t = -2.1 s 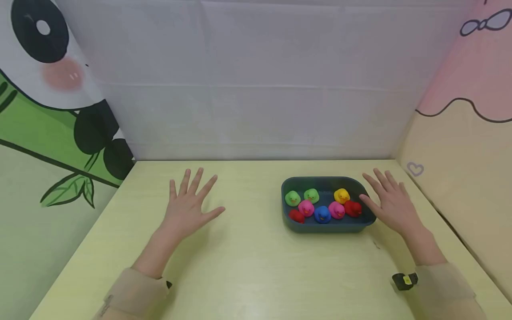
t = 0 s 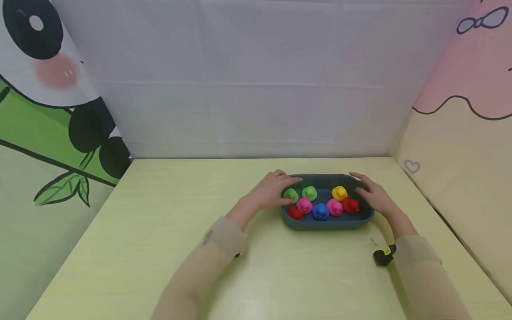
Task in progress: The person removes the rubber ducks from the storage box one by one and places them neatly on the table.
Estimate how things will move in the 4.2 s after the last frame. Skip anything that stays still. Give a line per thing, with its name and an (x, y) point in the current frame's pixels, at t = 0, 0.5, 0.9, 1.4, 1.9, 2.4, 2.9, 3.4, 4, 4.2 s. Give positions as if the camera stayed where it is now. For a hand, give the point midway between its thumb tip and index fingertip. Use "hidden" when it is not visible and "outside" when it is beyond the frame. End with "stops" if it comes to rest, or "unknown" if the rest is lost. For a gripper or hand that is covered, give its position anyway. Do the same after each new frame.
green rubber duck: (291, 196) (293, 195) (292, 195) (292, 196) (292, 200) (292, 192) (293, 189) (282, 180) (260, 171) (257, 171)
left hand: (291, 191) (290, 191) (288, 192) (288, 193) (288, 198) (288, 191) (288, 187) (276, 179) (254, 169) (251, 168)

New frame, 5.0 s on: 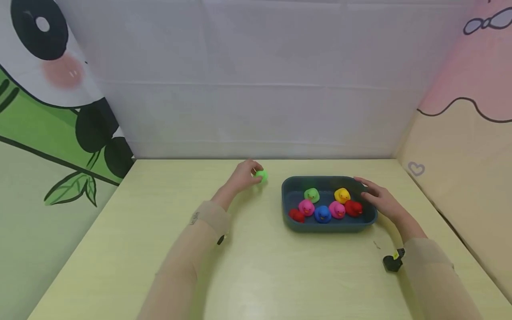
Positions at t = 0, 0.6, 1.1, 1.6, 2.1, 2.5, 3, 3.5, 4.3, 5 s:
left hand: (255, 174) (251, 176) (250, 174) (250, 170) (255, 170) (261, 170) (275, 175) (289, 186) (299, 197) (300, 205)

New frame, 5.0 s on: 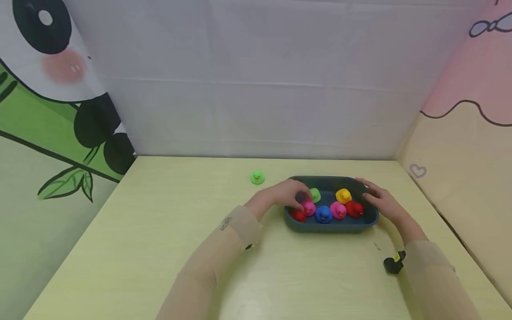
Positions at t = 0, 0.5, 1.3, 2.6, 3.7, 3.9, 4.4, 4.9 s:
pink rubber duck: (308, 208) (307, 209) (308, 208) (302, 191) (273, 180) (264, 175) (247, 169) (238, 171)
left hand: (301, 205) (300, 207) (300, 206) (294, 189) (262, 179) (253, 176) (236, 170) (229, 171)

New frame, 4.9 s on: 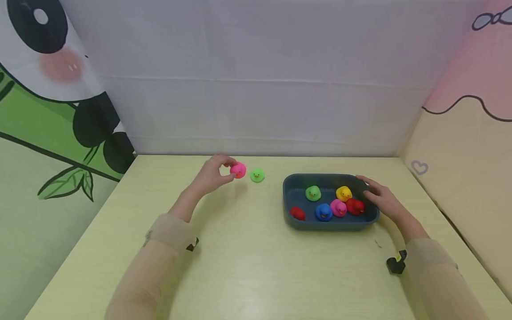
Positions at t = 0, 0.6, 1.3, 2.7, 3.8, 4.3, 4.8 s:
left hand: (229, 170) (231, 172) (231, 173) (235, 170) (259, 177) (273, 183) (286, 192)

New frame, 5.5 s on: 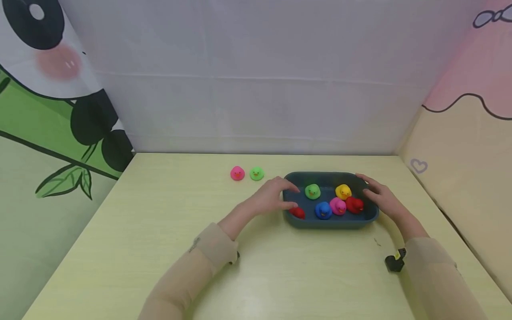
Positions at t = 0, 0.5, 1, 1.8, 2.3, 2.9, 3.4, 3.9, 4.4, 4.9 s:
red rubber duck: (298, 212) (298, 212) (298, 212) (296, 214) (296, 213) (297, 207) (294, 205) (288, 201) (275, 196) (254, 186)
left hand: (290, 199) (292, 202) (293, 206) (291, 214) (291, 211) (291, 205) (288, 203) (282, 200) (267, 196) (245, 187)

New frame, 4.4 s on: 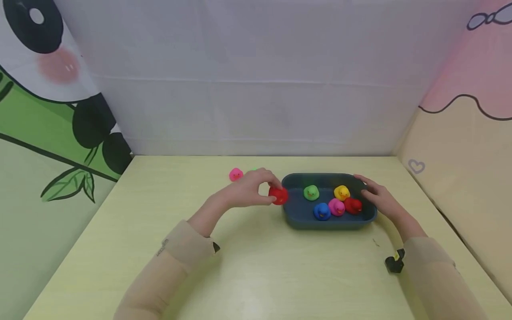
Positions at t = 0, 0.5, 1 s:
red rubber duck: (278, 196) (258, 187) (238, 177)
left hand: (270, 195) (248, 187) (230, 177)

